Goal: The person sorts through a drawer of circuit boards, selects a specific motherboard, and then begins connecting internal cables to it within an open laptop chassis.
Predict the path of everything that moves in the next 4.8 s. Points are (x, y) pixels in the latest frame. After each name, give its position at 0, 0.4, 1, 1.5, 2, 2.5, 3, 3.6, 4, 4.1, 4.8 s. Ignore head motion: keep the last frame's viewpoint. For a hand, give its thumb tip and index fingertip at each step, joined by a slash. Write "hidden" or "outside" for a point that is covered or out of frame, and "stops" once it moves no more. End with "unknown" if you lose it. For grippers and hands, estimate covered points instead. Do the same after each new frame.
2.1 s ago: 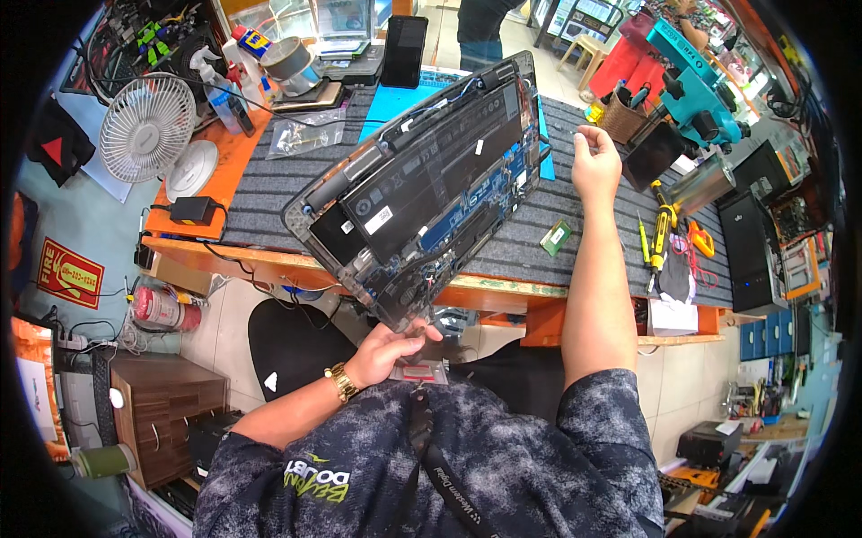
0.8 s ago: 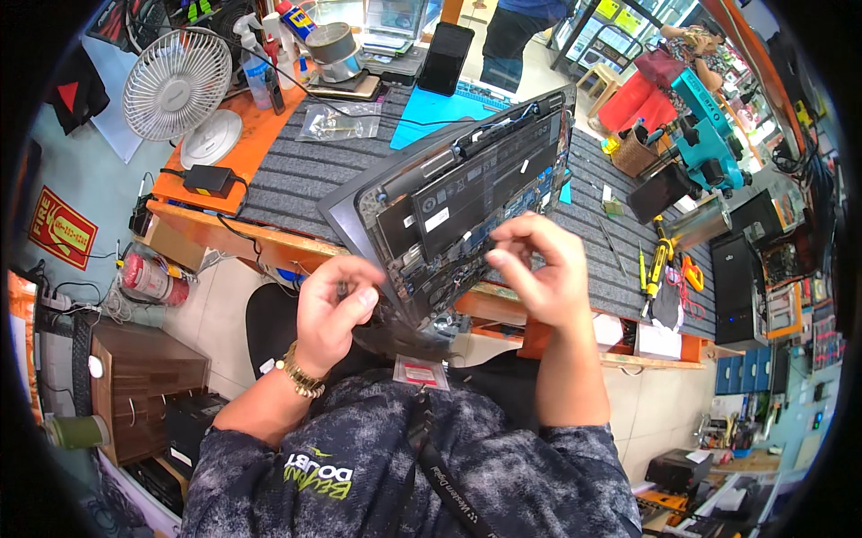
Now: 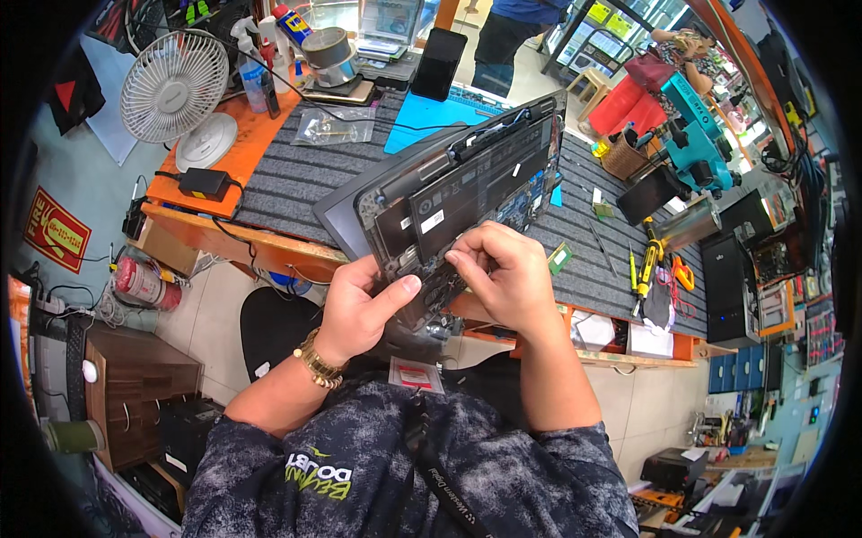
left hand: (414, 283)/(424, 265) (413, 281)/(423, 268) (411, 282)/(421, 268) (409, 282)/(420, 269) (410, 279)/(420, 268) (407, 277)/(416, 268) (406, 279)/(414, 271) (398, 286)/(407, 260) (349, 314)/(357, 316) (365, 332)/(363, 336) (420, 382)/(410, 381)
right hand: (454, 258)/(463, 253) (453, 257)/(468, 254) (446, 255)/(463, 256) (445, 262)/(462, 259) (454, 255)/(472, 251) (458, 252)/(474, 252) (451, 257)/(467, 255) (468, 269)/(486, 276) (516, 292)/(525, 301) (521, 293)/(528, 303) (523, 294)/(527, 303)

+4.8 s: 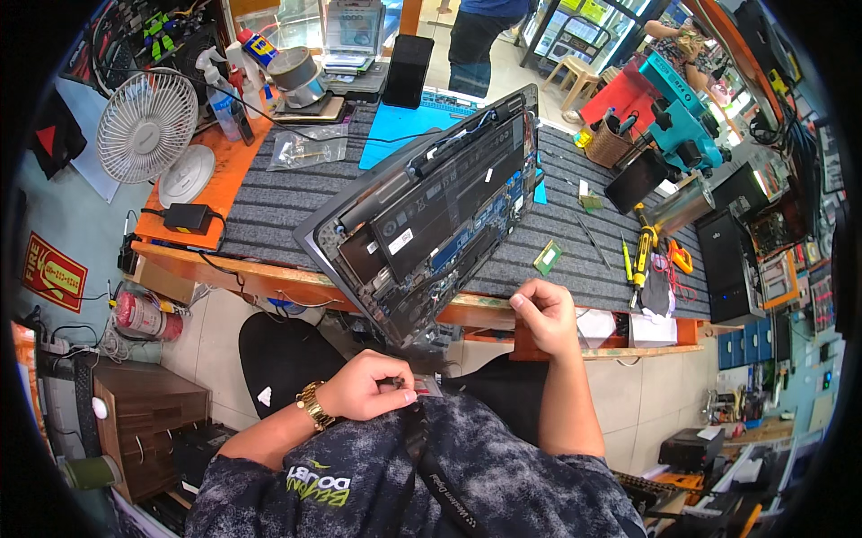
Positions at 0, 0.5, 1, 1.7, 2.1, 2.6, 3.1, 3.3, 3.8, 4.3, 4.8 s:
left hand: (415, 397)/(406, 397) (415, 389)/(413, 391) (431, 371)/(448, 367) (423, 338)/(439, 363) (424, 337)/(440, 361) (425, 339)/(439, 354) (428, 339)/(436, 359) (426, 338)/(437, 358) (427, 345)/(443, 344) stops
right hand: (513, 299)/(518, 307) (513, 298)/(517, 308) (503, 305)/(508, 313) (440, 339)/(446, 335) stops

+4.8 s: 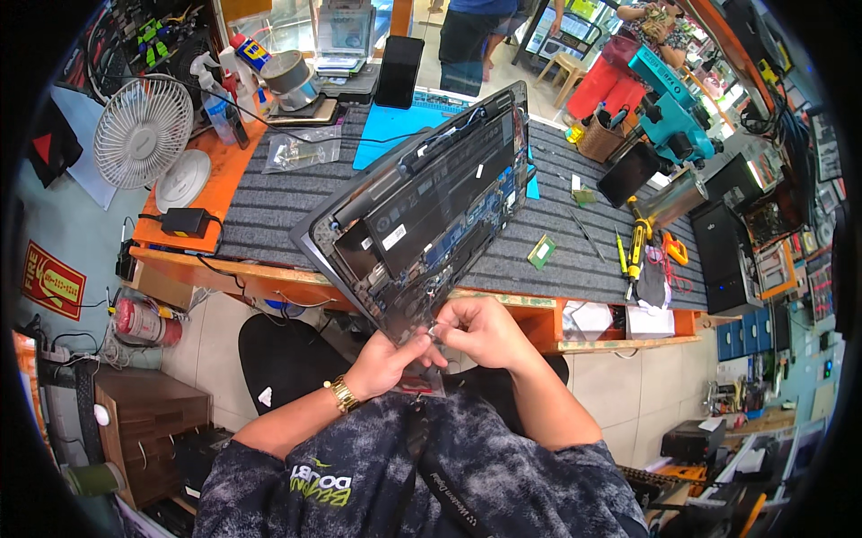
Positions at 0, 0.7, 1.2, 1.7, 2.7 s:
left hand: (427, 338)/(435, 334) (428, 348)/(432, 318) (377, 366)/(375, 333) (307, 253)/(307, 247) (363, 158)/(357, 179)
right hand: (439, 330)/(441, 336) (450, 359)/(447, 336) (388, 443)/(343, 421) (589, 439)/(537, 425) (550, 193)/(544, 190)

